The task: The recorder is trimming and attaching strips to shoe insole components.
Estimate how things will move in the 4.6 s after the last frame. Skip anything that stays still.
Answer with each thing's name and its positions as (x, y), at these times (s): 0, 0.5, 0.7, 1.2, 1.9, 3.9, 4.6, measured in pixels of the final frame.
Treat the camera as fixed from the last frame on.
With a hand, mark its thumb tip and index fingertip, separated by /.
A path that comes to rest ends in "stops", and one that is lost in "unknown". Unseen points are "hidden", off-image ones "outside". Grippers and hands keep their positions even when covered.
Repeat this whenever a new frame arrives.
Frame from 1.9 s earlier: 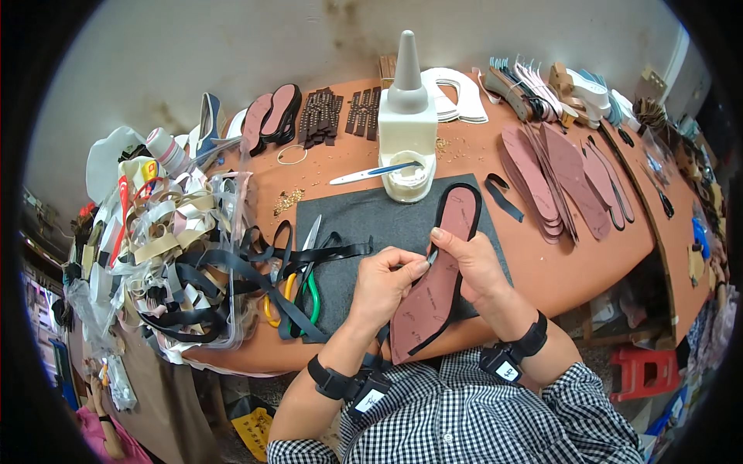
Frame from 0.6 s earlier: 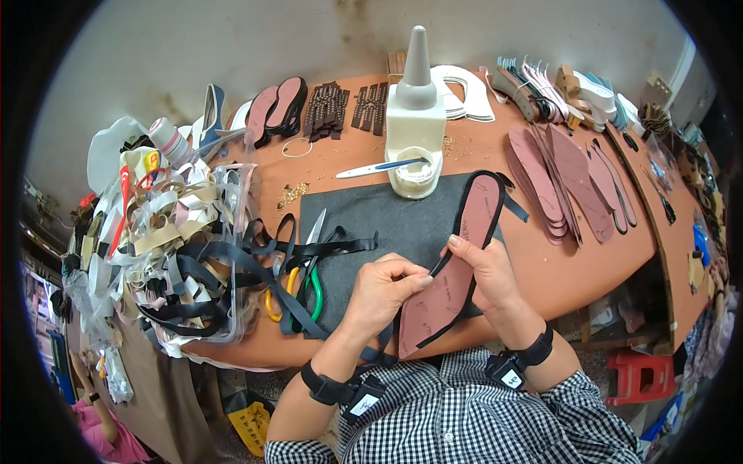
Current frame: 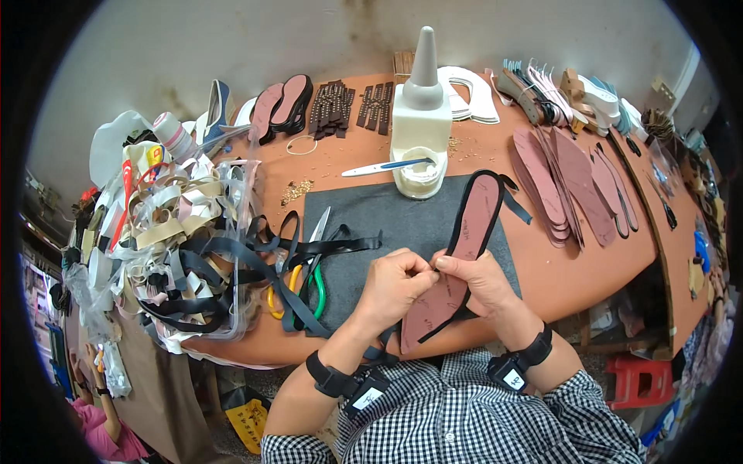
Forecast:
pink insole with black edging: (455, 264) (462, 263) (460, 266) (470, 264) (469, 266) (486, 249) (481, 251)
right hand: (442, 259)/(439, 255) (455, 256)/(452, 250) (457, 254)/(449, 247) (460, 254)/(462, 245) (468, 249)/(462, 244) (488, 226)/(485, 223) (486, 225)/(483, 223)

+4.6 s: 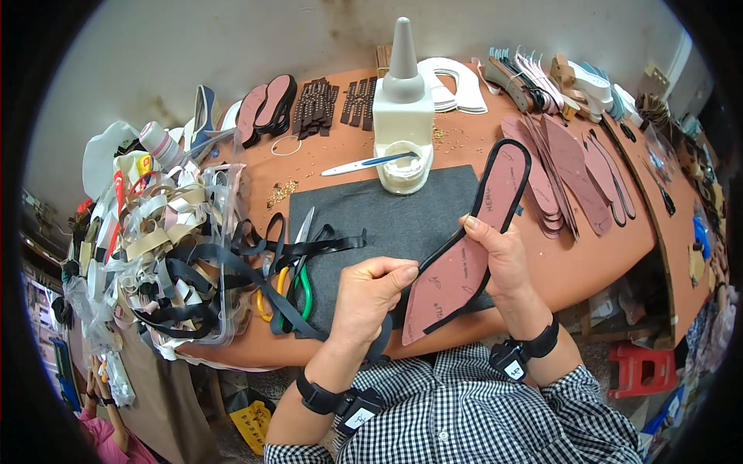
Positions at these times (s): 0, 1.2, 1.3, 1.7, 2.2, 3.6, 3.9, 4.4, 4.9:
pink insole with black edging: (467, 247) (483, 241) (484, 241) (489, 239) (483, 244) (470, 333) (473, 369) (499, 273) (458, 299)
long black binding strip: (294, 319) (304, 326) (305, 326) (306, 327) (307, 329) (349, 300) (416, 291) (415, 291) (384, 304)
left hand: (412, 267)/(415, 265) (415, 290)/(418, 288) (416, 291)/(419, 289) (415, 299)/(418, 294) (414, 293)/(409, 302) (324, 295)/(312, 260) (387, 261)/(382, 239) (290, 272)/(277, 254) (284, 270)/(284, 251)
right hand: (471, 220)/(468, 218) (496, 207)/(496, 203) (497, 207)/(497, 203) (505, 204)/(501, 199) (499, 210)/(495, 205) (443, 317)/(433, 318) (447, 348)/(432, 347) (498, 218)/(488, 193) (450, 244)/(440, 238)

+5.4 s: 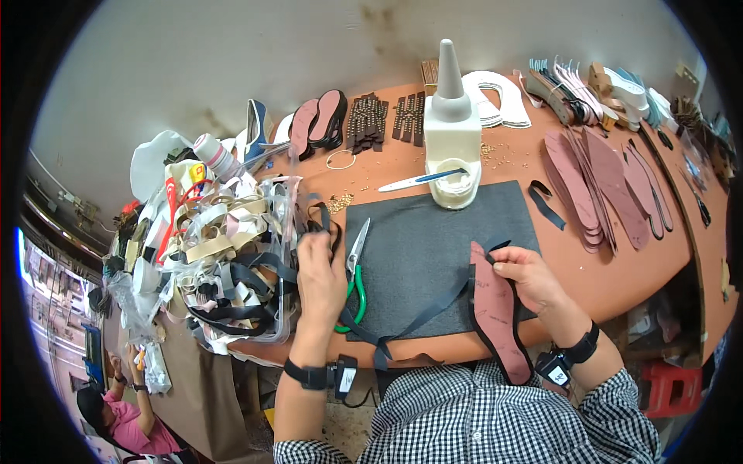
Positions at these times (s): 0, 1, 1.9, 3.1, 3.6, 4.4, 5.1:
pink insole with black edging: (498, 313) (491, 304) (486, 305) (470, 295) (455, 296) (460, 321) (456, 320)
long black binding strip: (430, 312) (425, 311) (421, 315) (415, 314) (411, 326) (383, 318) (454, 275)
green and yellow handled scissors: (351, 273) (317, 277) (238, 253) (465, 332) (465, 309) (410, 317) (336, 270)
tangled black ribbon scrap: (322, 223) (345, 234) (335, 238) stops
left hand: (333, 258)/(323, 240) (342, 294)/(329, 274) (244, 266)/(259, 220) (479, 356)/(492, 350) (479, 329)/(492, 320) (440, 340)/(434, 330) (343, 291)/(322, 288)
right hand: (494, 265)/(487, 258) (496, 256)/(489, 248) (475, 250)/(467, 243) (487, 229)/(482, 236) (474, 239)/(467, 243) (487, 236)/(477, 250) (462, 329)/(479, 305)

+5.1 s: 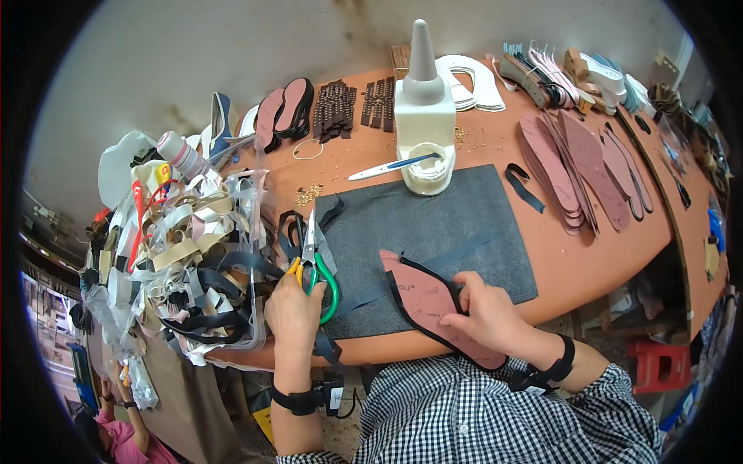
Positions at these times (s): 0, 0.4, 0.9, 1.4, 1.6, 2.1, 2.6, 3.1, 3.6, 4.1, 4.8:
pink insole with black edging: (439, 311) (441, 312) (451, 311) (544, 202) (644, 158) (627, 167) stops
left hand: (319, 287)/(297, 285) (407, 291)/(405, 266) (384, 285)/(383, 285) (376, 272)/(368, 239) (359, 293)/(359, 280) (350, 315)/(350, 306) (352, 309)/(353, 302) (349, 308)/(349, 299) (352, 307)/(350, 301) stops
right hand: (446, 319)/(461, 294) (454, 321)/(461, 310) (475, 320)/(478, 310) (584, 260)/(571, 250) (647, 210)/(645, 196) (635, 204)/(636, 192) (626, 207)/(637, 209) (647, 202)/(648, 203) (637, 210)/(636, 210) (589, 188)/(592, 183) (574, 181)/(583, 194)

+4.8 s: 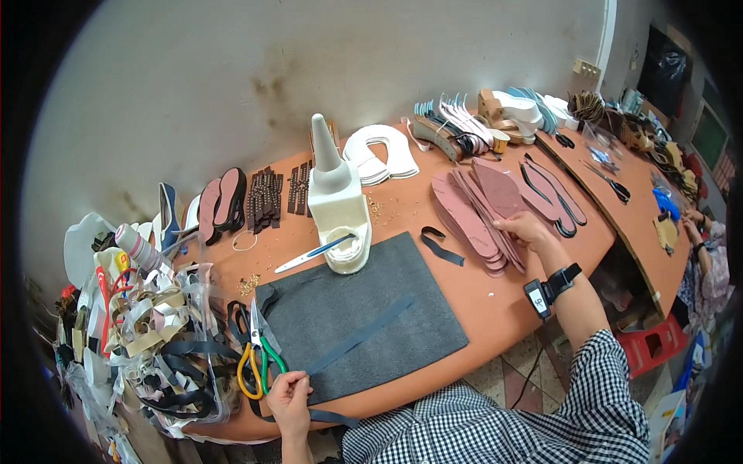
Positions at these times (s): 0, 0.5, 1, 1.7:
plain pink insole: (503, 201) (503, 199) (510, 195) (492, 218)
left hand: (304, 380)/(304, 376) (306, 381)/(306, 378) (307, 381)/(307, 378) (364, 367)/(361, 356)
right hand: (495, 223)/(507, 232) (496, 216)/(506, 224) (509, 207)/(517, 215) (501, 224)/(493, 217)

